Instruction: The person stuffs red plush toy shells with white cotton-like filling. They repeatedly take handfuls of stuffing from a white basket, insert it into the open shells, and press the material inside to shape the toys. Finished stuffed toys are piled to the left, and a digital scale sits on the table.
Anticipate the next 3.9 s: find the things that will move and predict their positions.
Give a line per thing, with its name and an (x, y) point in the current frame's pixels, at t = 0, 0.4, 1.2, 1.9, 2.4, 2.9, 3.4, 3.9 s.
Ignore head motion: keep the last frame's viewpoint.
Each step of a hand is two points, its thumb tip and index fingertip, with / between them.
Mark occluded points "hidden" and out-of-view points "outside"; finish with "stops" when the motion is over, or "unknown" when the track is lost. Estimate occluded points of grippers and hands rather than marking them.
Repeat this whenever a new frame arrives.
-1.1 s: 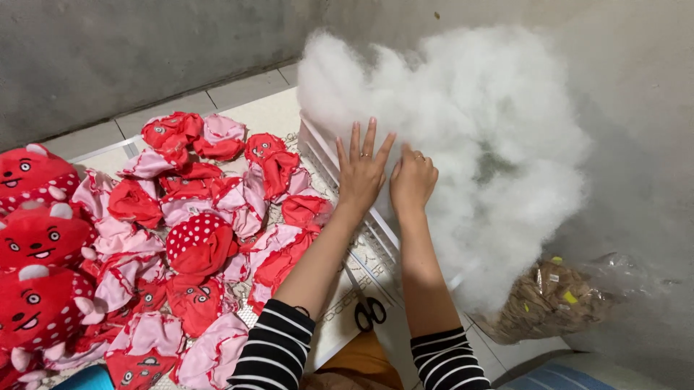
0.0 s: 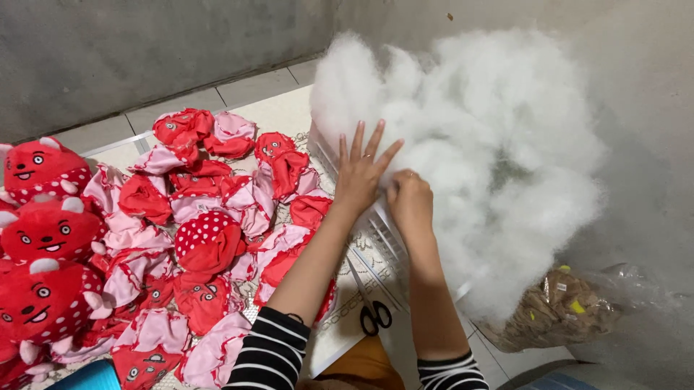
small wad of white stuffing: hidden (384, 176) (362, 184) (354, 197) (347, 202) (288, 195) (283, 211) (270, 212)
left hand: (377, 182)/(398, 142) (372, 173)/(379, 168) (342, 197)/(365, 164) (337, 217)/(344, 168) (340, 189)/(357, 174) (277, 200)/(289, 182) (287, 247)/(283, 196) (253, 227)/(260, 210)
right hand: (390, 186)/(391, 183) (386, 198)/(405, 137) (362, 204)/(382, 162) (373, 226)/(380, 158) (354, 195)/(354, 179) (298, 210)/(293, 192) (319, 232)/(309, 171) (291, 229)/(262, 198)

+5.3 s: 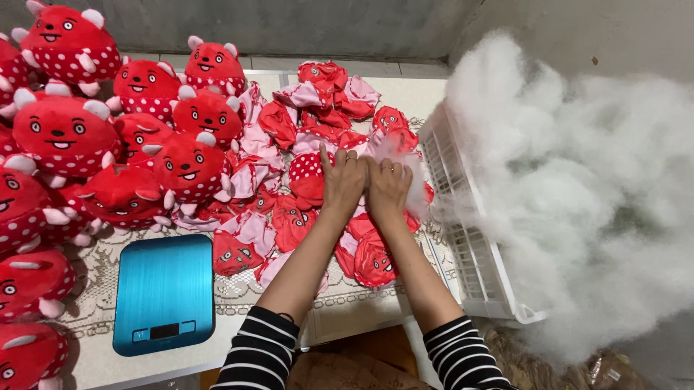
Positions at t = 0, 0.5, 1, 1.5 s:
small wad of white stuffing: (362, 173) (341, 167) (326, 167) (320, 173)
left hand: (361, 166)/(362, 159) (347, 160)/(347, 159) (335, 184)/(321, 162) (314, 181)/(313, 154)
right hand: (373, 175)/(368, 157) (389, 188)/(393, 159) (335, 175)/(320, 151) (321, 189)/(320, 186)

